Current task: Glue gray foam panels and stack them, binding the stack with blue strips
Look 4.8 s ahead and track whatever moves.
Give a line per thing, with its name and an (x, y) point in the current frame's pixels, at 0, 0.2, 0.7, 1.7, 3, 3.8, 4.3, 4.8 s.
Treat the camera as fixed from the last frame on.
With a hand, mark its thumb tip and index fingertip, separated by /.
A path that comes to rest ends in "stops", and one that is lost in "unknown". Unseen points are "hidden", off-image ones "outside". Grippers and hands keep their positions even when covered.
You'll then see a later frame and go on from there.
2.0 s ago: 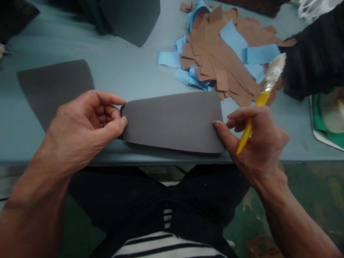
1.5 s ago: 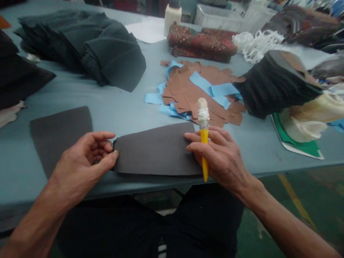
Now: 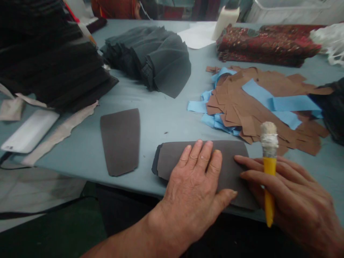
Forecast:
yellow-handled glue brush: (270, 171) (273, 171) (276, 170) (230, 162) (213, 147) (213, 142) (335, 183) (290, 185)
gray foam panel: (207, 171) (208, 172) (212, 170) (190, 157) (190, 157) (190, 157) (183, 157) (204, 163)
left hand: (236, 190)/(219, 151) (236, 191)/(217, 152) (235, 189)/(218, 151) (206, 173)/(207, 149) (197, 163)/(198, 143) (193, 163)/(191, 140) (152, 138)/(148, 125) (163, 144)/(160, 132)
right hand: (252, 177)/(242, 178) (251, 178)/(241, 178) (246, 177)/(243, 180) (210, 168)/(211, 158) (196, 158)/(199, 143) (198, 154)/(202, 143) (319, 177)/(307, 158) (261, 182)/(273, 164)

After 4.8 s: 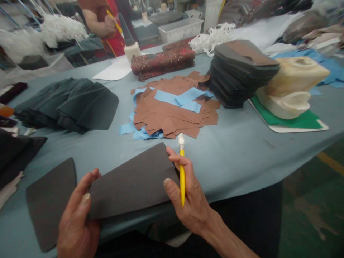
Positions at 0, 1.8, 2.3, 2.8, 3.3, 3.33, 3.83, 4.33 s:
yellow-handled glue brush: (182, 169) hidden (82, 195) (81, 190) (81, 193) (80, 194) (78, 205) (76, 207)
left hand: (88, 189)/(92, 175) (160, 203)/(145, 177) (155, 195)/(148, 168) (156, 194)/(152, 170) (153, 192)/(156, 170) (154, 192)/(156, 171) (145, 192)/(148, 170) (149, 189)/(148, 169)

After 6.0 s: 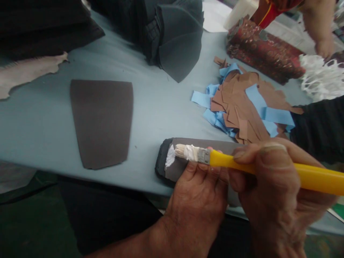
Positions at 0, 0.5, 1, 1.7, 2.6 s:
yellow-handled glue brush: (259, 167) (261, 166) outside (340, 191) outside
left hand: (221, 183)/(226, 164) (223, 186)/(227, 166) (225, 187)/(223, 160) (213, 188)/(229, 160) (212, 189)/(223, 159)
right hand: (249, 142)/(233, 163) (252, 138)/(238, 165) outside outside/(316, 187) outside/(332, 194)

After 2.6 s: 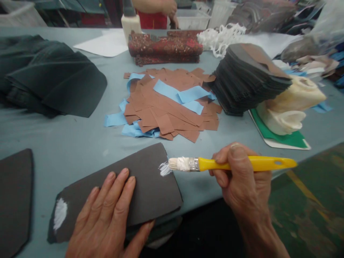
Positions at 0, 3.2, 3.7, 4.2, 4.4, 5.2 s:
yellow-handled glue brush: (231, 164) (205, 80) (239, 30) hidden hidden hidden
blue fabric strip: (193, 94) (189, 94) (200, 59) hidden hidden hidden
right hand: (231, 141)/(216, 163) (193, 92)/(195, 84) (208, 44)/(207, 39) unknown

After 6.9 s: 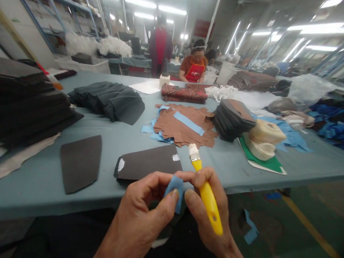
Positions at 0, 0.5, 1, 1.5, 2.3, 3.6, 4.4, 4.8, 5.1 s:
yellow-handled glue brush: (205, 188) (184, 176) (150, 163) (133, 157) (136, 152) stops
blue fabric strip: (175, 193) (167, 193) (137, 180) (124, 173) (130, 168) stops
left hand: (182, 188)/(184, 190) (165, 178)/(163, 182) (133, 185)/(134, 178) (118, 193)/(114, 179) (122, 196)/(120, 180) (118, 192)/(119, 181) (122, 184)/(125, 174) stops
right hand: (185, 186)/(196, 189) (166, 174)/(176, 177) (136, 173)/(143, 171) (123, 167)/(128, 165) (127, 163)/(131, 160) (127, 164)/(130, 160) (128, 162)/(128, 159) stops

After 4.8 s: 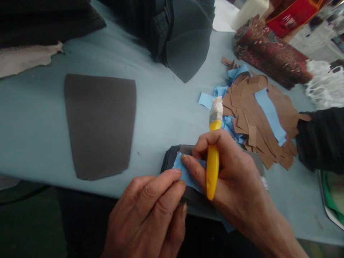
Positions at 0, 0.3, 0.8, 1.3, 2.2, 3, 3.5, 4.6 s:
yellow-handled glue brush: (214, 148) (213, 149) (214, 149) (215, 146) (216, 144) (215, 143) (216, 143) (317, 200)
blue fabric strip: (198, 179) (196, 178) (196, 180) (200, 179) (202, 180) (202, 181) (204, 178) (242, 185)
left hand: (174, 201)/(184, 187) (174, 199)/(183, 185) (176, 202)/(184, 186) (173, 203)/(183, 187) (165, 167)/(178, 164) (155, 169)/(180, 172) (156, 173)/(179, 171) unknown
right hand: (187, 156)/(197, 158) (187, 156)/(198, 159) (187, 154)/(197, 155) (186, 155)/(198, 155) (188, 156)/(197, 149) (191, 154)/(199, 148) (191, 155)/(201, 150) (285, 194)/(297, 198)

